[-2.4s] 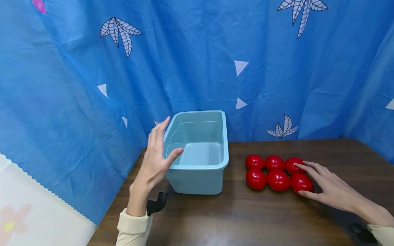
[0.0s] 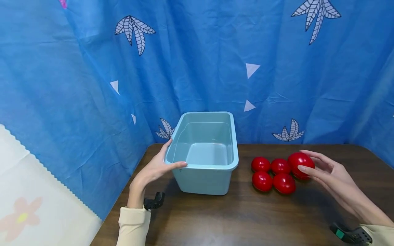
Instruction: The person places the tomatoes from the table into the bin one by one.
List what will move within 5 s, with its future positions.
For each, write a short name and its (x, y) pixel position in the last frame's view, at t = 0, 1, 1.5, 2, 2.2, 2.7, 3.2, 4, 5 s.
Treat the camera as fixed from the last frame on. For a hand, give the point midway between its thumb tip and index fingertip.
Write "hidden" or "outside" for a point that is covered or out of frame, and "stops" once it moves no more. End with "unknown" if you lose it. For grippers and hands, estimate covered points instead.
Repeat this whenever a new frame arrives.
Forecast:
red tomato: (301, 165) (218, 112) (208, 111) (207, 114) (206, 115) (195, 163) stops
right hand: (304, 159) (220, 107) (208, 107) (207, 109) (207, 111) (209, 110) (247, 114) (283, 173) (286, 179)

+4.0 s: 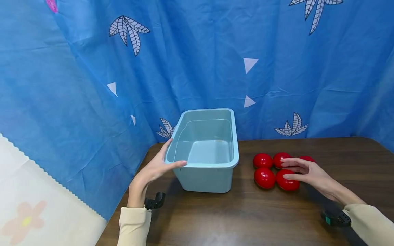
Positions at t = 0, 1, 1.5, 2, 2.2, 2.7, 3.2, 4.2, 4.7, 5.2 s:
red tomato: (288, 180) (290, 178) (287, 160) (260, 137) (241, 129) (208, 114) (206, 112) (213, 151) stops
right hand: (286, 169) (289, 174) (289, 155) (260, 132) (242, 123) (210, 108) (207, 108) (205, 110) (232, 119) (262, 146)

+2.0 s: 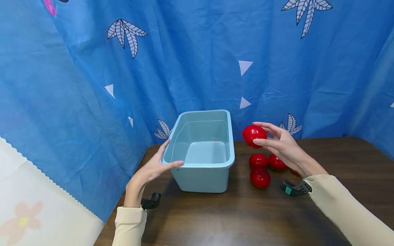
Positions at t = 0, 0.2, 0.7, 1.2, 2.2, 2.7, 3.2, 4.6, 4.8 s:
red tomato: (254, 136) (236, 128) (205, 114) (203, 113) (210, 149) stops
right hand: (255, 132) (237, 123) (206, 109) (204, 109) (202, 111) (228, 120) (257, 146) (254, 179) (256, 177)

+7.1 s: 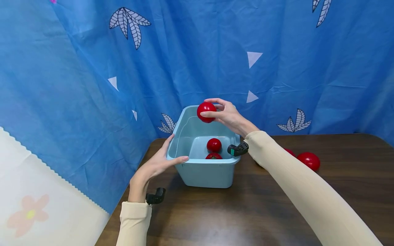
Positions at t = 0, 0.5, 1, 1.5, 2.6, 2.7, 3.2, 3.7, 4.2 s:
red tomato: (308, 162) (308, 162) (308, 162) (308, 162) (309, 159) (309, 159) (310, 159) (312, 156) (305, 143)
right hand: (204, 107) (204, 110) (224, 104) (261, 114) (306, 151) (306, 153) (308, 155) (308, 152) (300, 136)

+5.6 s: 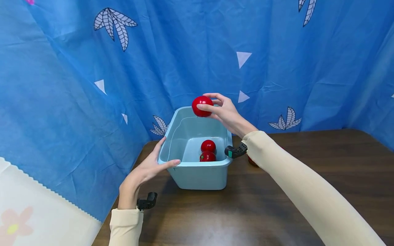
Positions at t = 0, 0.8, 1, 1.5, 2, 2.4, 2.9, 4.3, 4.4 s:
red tomato: (203, 107) (191, 168) stops
red tomato: (279, 156) (279, 156) (279, 156) (279, 156) (279, 156) (278, 158) (276, 157) (242, 125) (237, 123)
right hand: (202, 102) (195, 109) (196, 108) (235, 109) (275, 135) (276, 151) (276, 156) (243, 122) (238, 119)

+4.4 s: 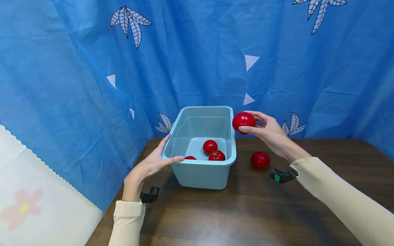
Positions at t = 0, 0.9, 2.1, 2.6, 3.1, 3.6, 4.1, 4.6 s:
red tomato: (244, 123) (209, 102) (202, 154) stops
right hand: (245, 120) (209, 99) (206, 104) (227, 105) (251, 127) (259, 149) (257, 157) (259, 151)

